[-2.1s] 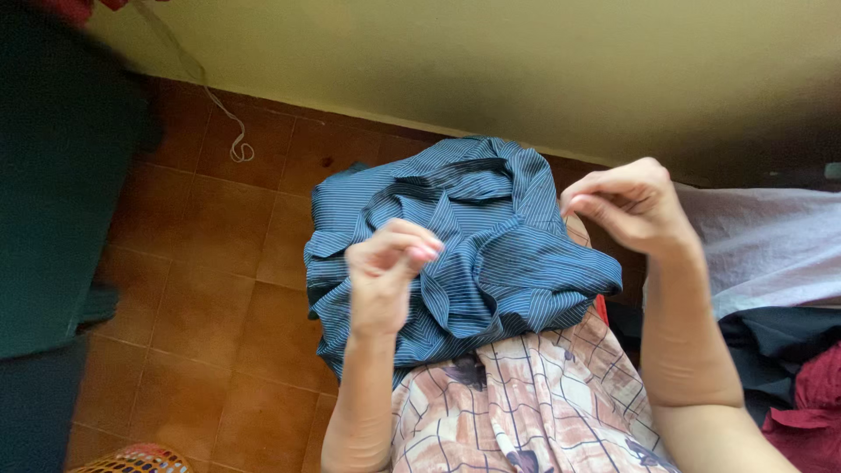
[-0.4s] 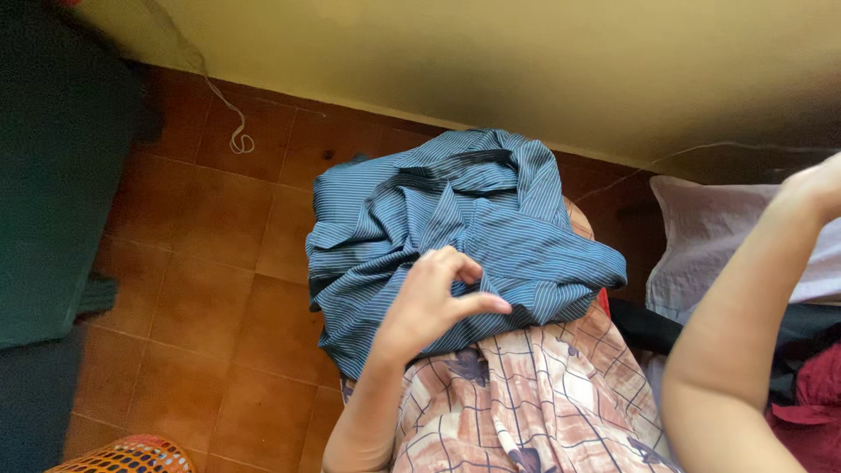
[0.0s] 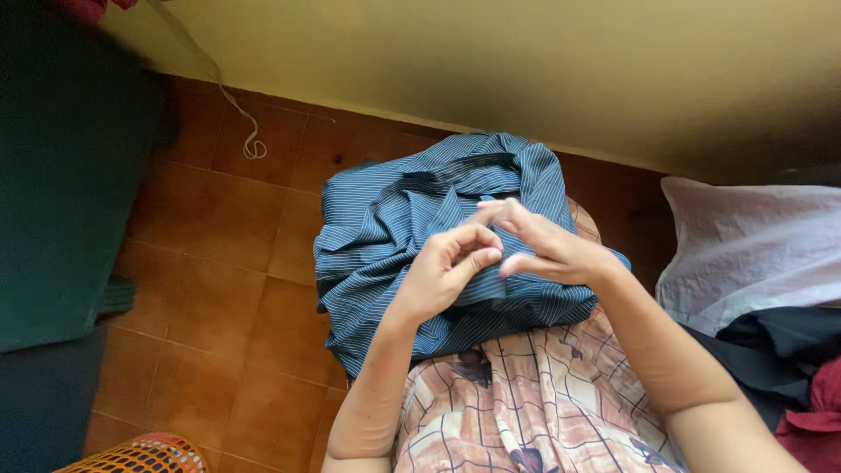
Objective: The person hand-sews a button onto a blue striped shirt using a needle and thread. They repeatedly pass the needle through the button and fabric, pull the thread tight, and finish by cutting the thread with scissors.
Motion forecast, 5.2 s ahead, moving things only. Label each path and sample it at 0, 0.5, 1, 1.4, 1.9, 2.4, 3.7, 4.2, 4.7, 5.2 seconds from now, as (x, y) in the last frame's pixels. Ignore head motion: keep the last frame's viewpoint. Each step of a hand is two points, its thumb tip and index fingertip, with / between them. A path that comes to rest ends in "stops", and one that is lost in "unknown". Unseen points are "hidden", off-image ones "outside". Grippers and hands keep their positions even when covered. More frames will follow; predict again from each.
sewing needle with thread: hidden hidden (603, 228) (587, 232) (568, 238) hidden hidden hidden hidden hidden
left hand: (498, 253)/(498, 255) (450, 297)/(434, 289) (393, 237)/(389, 246) (406, 244)/(403, 250) (466, 244)/(465, 233) (471, 268)/(476, 258) (489, 241)/(500, 227) (478, 242)/(487, 225) (480, 258)/(488, 248) (472, 294)/(482, 277)
right hand: (505, 254)/(500, 229) (559, 222)/(600, 189) (576, 190)/(605, 203) (533, 201)/(560, 210) (544, 202)/(572, 224) (514, 241)/(551, 247) (640, 2)/(660, 22) unknown

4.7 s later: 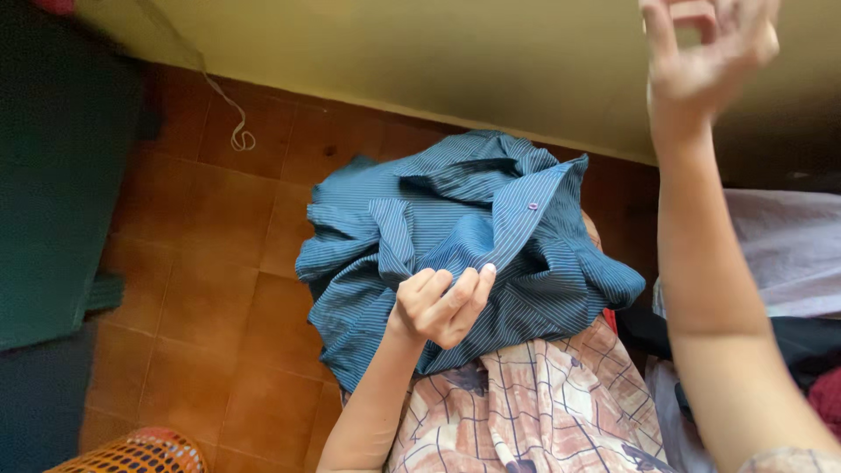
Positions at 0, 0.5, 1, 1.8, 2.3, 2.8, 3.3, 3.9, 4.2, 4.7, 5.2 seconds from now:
sewing needle with thread: hidden hidden (556, 343) (557, 376) (562, 386) (567, 397) (568, 401) (559, 402) (580, 395) (504, 327) (506, 325)
small purple button: hidden (504, 287) (495, 296) (499, 305) (506, 317) (506, 322) (511, 326) (509, 324) (510, 322) (496, 306) (495, 308)
left hand: (480, 273)/(488, 265) (471, 310)/(482, 293) (472, 314)/(483, 305) (474, 326)/(491, 304) (473, 332)/(491, 311) (483, 326)/(499, 320) (484, 333)/(499, 324) (478, 334)/(502, 325) (490, 323)/(502, 322) (479, 316)/(487, 303) (475, 316)/(487, 302)

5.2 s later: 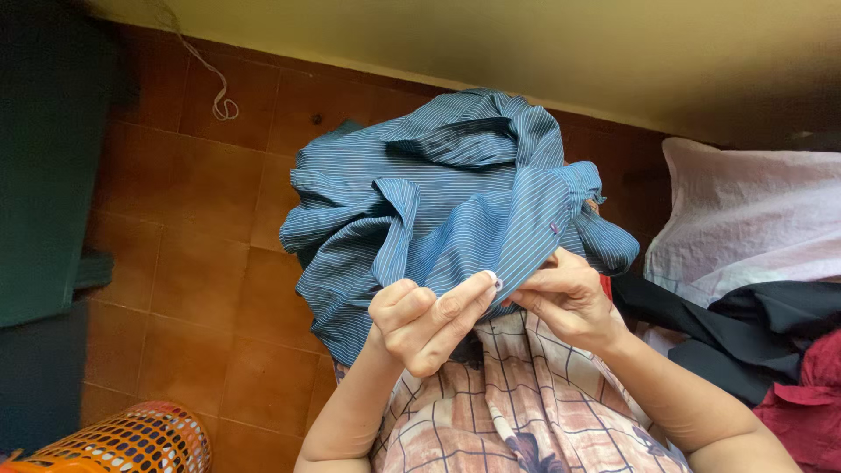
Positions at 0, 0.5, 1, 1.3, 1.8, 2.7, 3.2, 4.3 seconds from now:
blue striped shirt: (447, 217) (443, 220) (443, 221) (442, 221) (440, 224) (447, 226) (448, 231) (439, 237)
sewing needle with thread: (507, 300) (508, 298) (509, 294) (510, 293) (509, 290) (506, 282) (493, 270) (707, 89)
right hand: (512, 298)/(501, 287) (513, 294)/(503, 284) (512, 292)/(503, 280) (515, 291)/(507, 279) (527, 288)/(521, 281) (520, 309)/(524, 284) (501, 261)/(508, 258) (743, 55)/(719, 76)

